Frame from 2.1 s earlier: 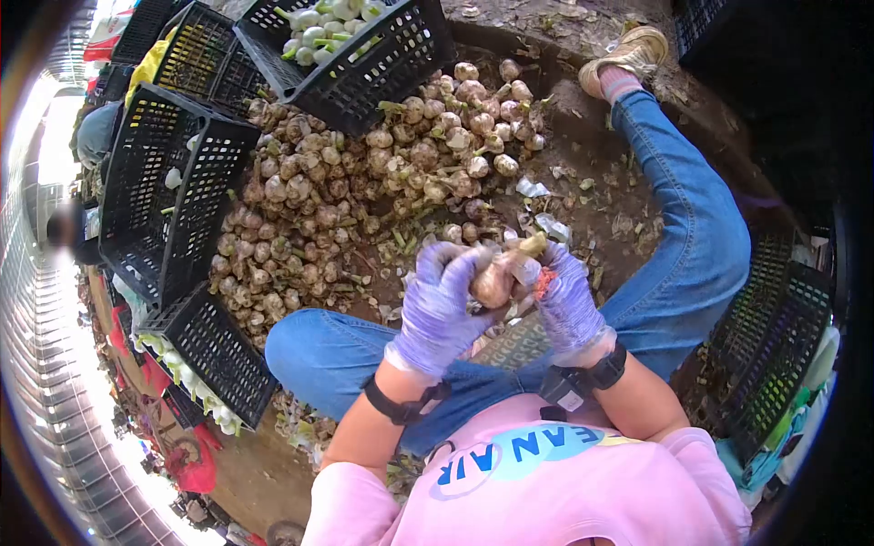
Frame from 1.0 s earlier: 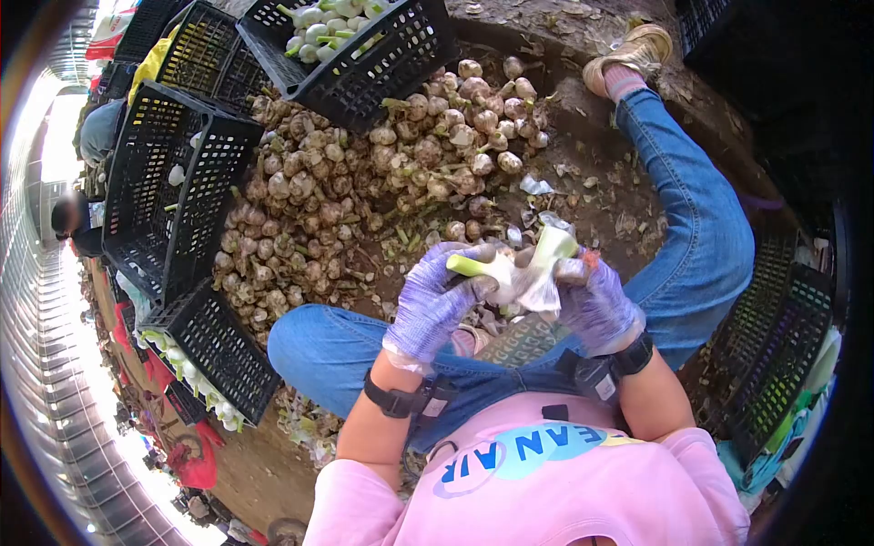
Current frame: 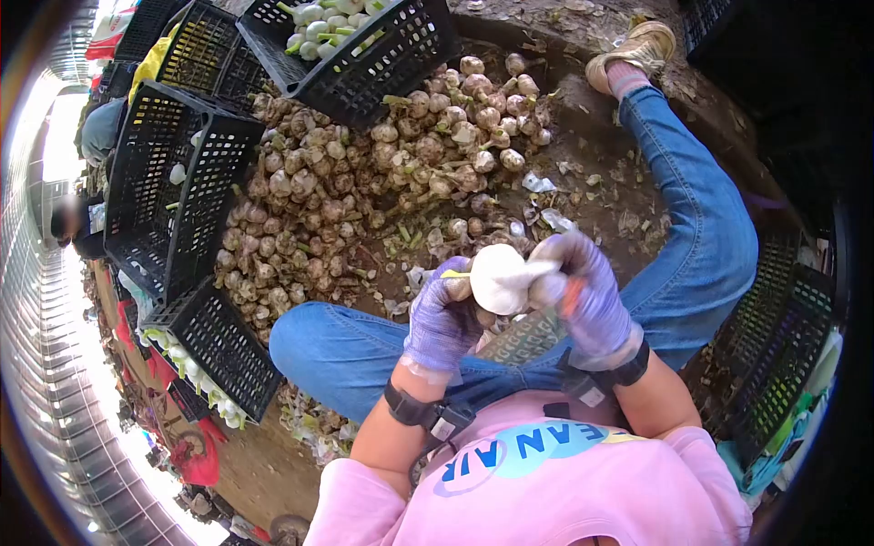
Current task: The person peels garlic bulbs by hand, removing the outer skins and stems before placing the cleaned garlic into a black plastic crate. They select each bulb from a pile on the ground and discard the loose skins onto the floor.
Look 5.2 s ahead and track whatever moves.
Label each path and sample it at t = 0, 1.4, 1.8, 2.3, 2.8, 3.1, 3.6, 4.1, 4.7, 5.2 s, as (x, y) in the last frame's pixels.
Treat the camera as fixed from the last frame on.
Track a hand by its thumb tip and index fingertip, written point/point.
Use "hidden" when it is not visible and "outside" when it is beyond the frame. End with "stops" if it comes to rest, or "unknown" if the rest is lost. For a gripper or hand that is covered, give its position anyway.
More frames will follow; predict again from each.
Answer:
garlic bulb: hidden (430, 138) (454, 164) (481, 299) (471, 290) (490, 287) (487, 263) (460, 268) (429, 213) hidden
left hand: (462, 280)/(480, 256) (444, 158)/(431, 133) (464, 180)/(440, 141) (500, 318)/(468, 278) (420, 266)/(486, 281) (461, 257)/(482, 241) (452, 253)/(482, 230) (426, 241)/(450, 237) (384, 192)/(410, 183) (468, 175)/(457, 160)
right hand: (535, 286)/(538, 259) (569, 206)/(575, 192) (524, 252)/(516, 231) (506, 282)/(498, 255) (514, 306)/(511, 286) (530, 278)/(511, 258) (543, 287)/(515, 258) (597, 258)/(588, 219) (510, 325)/(502, 308) (558, 240)/(555, 212)

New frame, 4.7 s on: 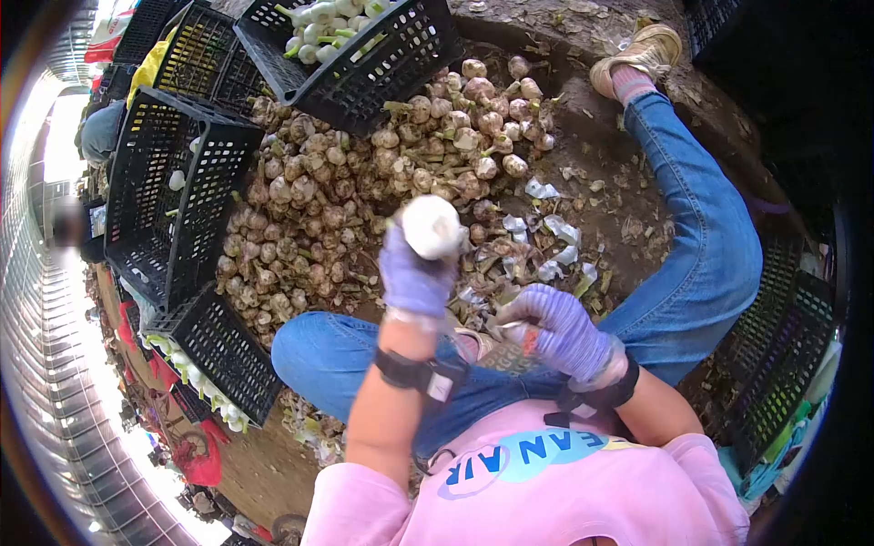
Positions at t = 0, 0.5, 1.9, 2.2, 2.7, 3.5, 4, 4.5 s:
garlic bulb: hidden (464, 179) (494, 321) (485, 310) (497, 288) (496, 286) (507, 288) (509, 307)
left hand: (384, 205)/(411, 195) (470, 184)/(458, 167) (516, 362)/(482, 293) (454, 280)/(504, 291) (503, 304)/(484, 252) (470, 295)/(470, 256) (508, 320)/(505, 287) (498, 322)/(488, 296)
right hand: (511, 342)/(504, 325) (561, 253)/(558, 223) (526, 311)/(516, 295) (530, 325)/(521, 296) (529, 301)/(521, 275) (606, 256)/(572, 241) (528, 320)/(538, 279) (540, 327)/(544, 291)

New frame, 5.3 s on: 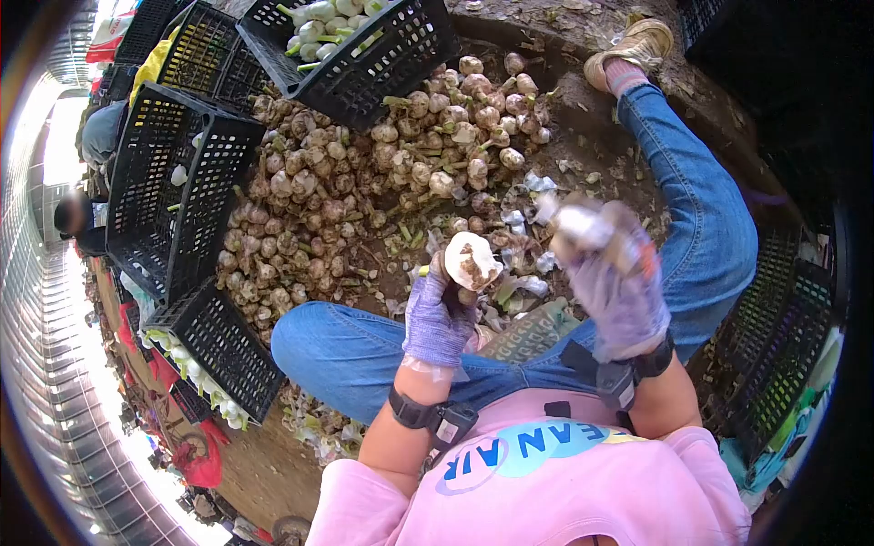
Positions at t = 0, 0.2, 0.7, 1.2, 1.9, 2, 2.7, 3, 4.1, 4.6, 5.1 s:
garlic bulb: (471, 261) (475, 258) (470, 234) hidden hidden hidden hidden hidden hidden hidden hidden
garlic bulb: (441, 183) (441, 183) (441, 183) (444, 182) (483, 257) (488, 279) (485, 290) (500, 291) (503, 272) (417, 255) (451, 278)
left hand: (434, 258)/(453, 246) (437, 259)/(457, 248) (423, 217)/(443, 206) (457, 193)/(442, 171) (511, 292)/(474, 221) (518, 323)/(479, 248) (437, 255)/(507, 272) (477, 270)/(498, 258) (477, 276)/(473, 250) (382, 233)/(400, 231) (462, 229)/(460, 219)
right hand: (619, 249)/(597, 225) (531, 282)/(534, 243) (554, 246)/(560, 239) (550, 242)/(550, 219) (524, 262)/(513, 234) (524, 275)/(513, 244) (523, 309)/(517, 276) (536, 286)/(512, 261) (514, 301)/(523, 258) (537, 272)/(540, 259) (551, 251)/(545, 218)

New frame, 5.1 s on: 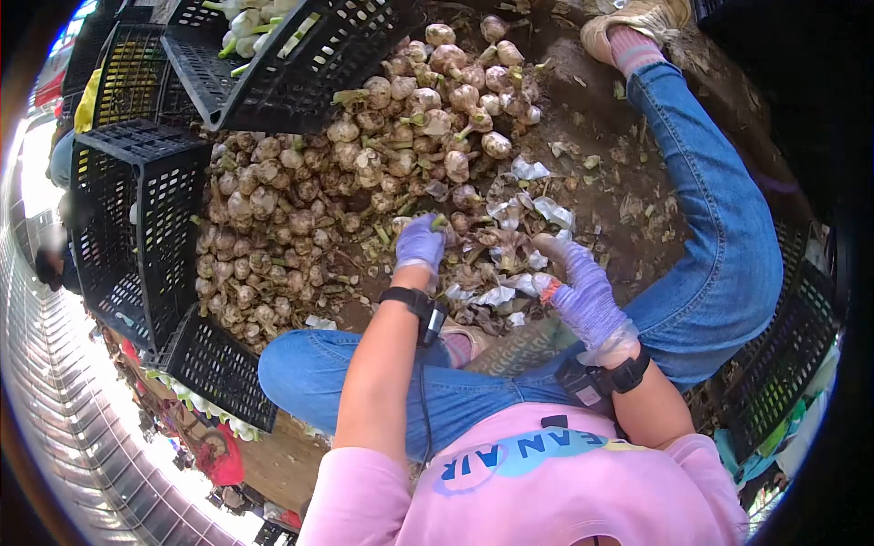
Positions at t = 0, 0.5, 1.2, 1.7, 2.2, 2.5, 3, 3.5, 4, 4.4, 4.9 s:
garlic bulb: (428, 349) (474, 387) (462, 408) (454, 423) (456, 423) (455, 386) (435, 394) (397, 365) hidden hidden hidden
garlic bulb: (440, 228) (499, 311) (488, 364) (480, 363) (486, 361) (476, 338) (431, 320) (399, 314) hidden hidden hidden
garlic bulb: (403, 234) (403, 234) (403, 234) (403, 234) (403, 234) (403, 234) (403, 234) (403, 234) (403, 234) (404, 221) (466, 374)
left hand: (444, 235)/(441, 222) (495, 368)/(490, 307) (499, 408)/(469, 383) (453, 396)/(478, 338) (464, 405)/(479, 335) (461, 356)/(461, 326) (415, 362)/(427, 317) (364, 333)/(361, 303) (250, 241)/(246, 228) (424, 236)/(404, 214) (495, 408)/(452, 327)
right hand: (546, 284)/(539, 245) (526, 333)/(513, 301) (514, 390)/(501, 357) (515, 386)/(509, 362) (543, 390)/(512, 361) (527, 373)/(510, 355) (651, 439)/(654, 346) (481, 444)/(470, 421) (497, 343)/(499, 332) (498, 318)/(499, 296) (506, 359)/(496, 326)

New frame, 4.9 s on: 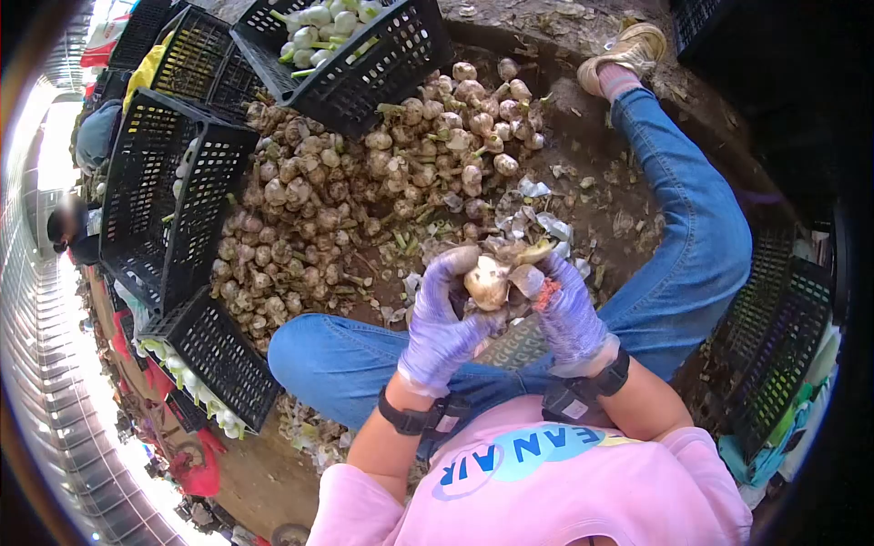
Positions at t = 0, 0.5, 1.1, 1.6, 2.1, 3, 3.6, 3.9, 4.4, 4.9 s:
garlic bulb: (486, 283) (489, 311) (492, 295) (493, 272) (497, 289) (463, 261) hidden hidden hidden hidden
garlic bulb: (472, 231) (472, 231) (472, 231) (472, 231) (472, 231) (472, 231) (482, 254) (487, 265) (497, 291) (494, 306)
left hand: (511, 321)/(473, 253) (500, 343)/(478, 285) (462, 273)/(478, 259) (477, 288)/(473, 253) (495, 317)/(499, 285) (438, 268)/(454, 254) (466, 226)/(461, 213) (480, 246)/(472, 224) (504, 313)/(489, 266) (511, 337)/(487, 274)
right hand: (518, 277)/(509, 255) (521, 309)/(512, 293) (563, 281)/(503, 275) (573, 267)/(528, 251) (524, 313)/(524, 281) (528, 280)/(526, 241) (534, 250)/(531, 227) (537, 245)/(531, 231) (520, 272)/(514, 256) (517, 302)/(508, 285)

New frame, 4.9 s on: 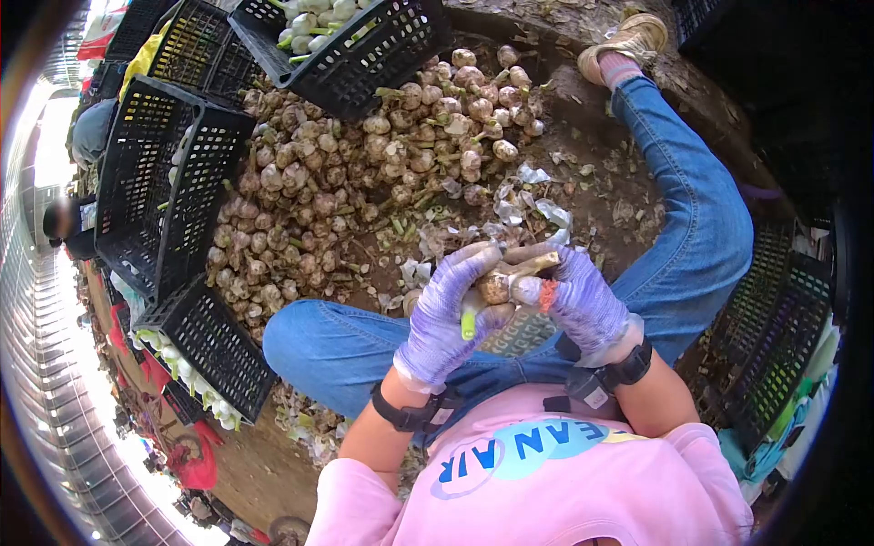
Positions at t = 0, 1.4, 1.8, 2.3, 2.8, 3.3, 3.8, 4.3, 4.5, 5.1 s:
garlic bulb: hidden (446, 301) (458, 309) (450, 310) (214, 371) hidden hidden hidden hidden hidden
garlic bulb: (496, 285) (475, 258) (489, 274) (470, 277) (241, 345) hidden hidden hidden hidden hidden
left hand: (513, 318)/(488, 253) (447, 281)/(437, 255) (450, 288)/(447, 274) (440, 283)/(447, 252) (209, 334)/(211, 318) (198, 157)/(187, 146) (377, 218)/(369, 206) (387, 207)/(370, 193) (386, 202)/(369, 195) (456, 295)/(437, 251)
right hand: (519, 282)/(509, 265) (635, 209)/(617, 180) (569, 231)/(565, 213) (496, 292)/(493, 276) (508, 293)/(508, 284) (493, 265)/(494, 259) (485, 245)/(485, 242) (493, 260)/(493, 254) (493, 260)/(492, 255) (487, 270)/(479, 243)

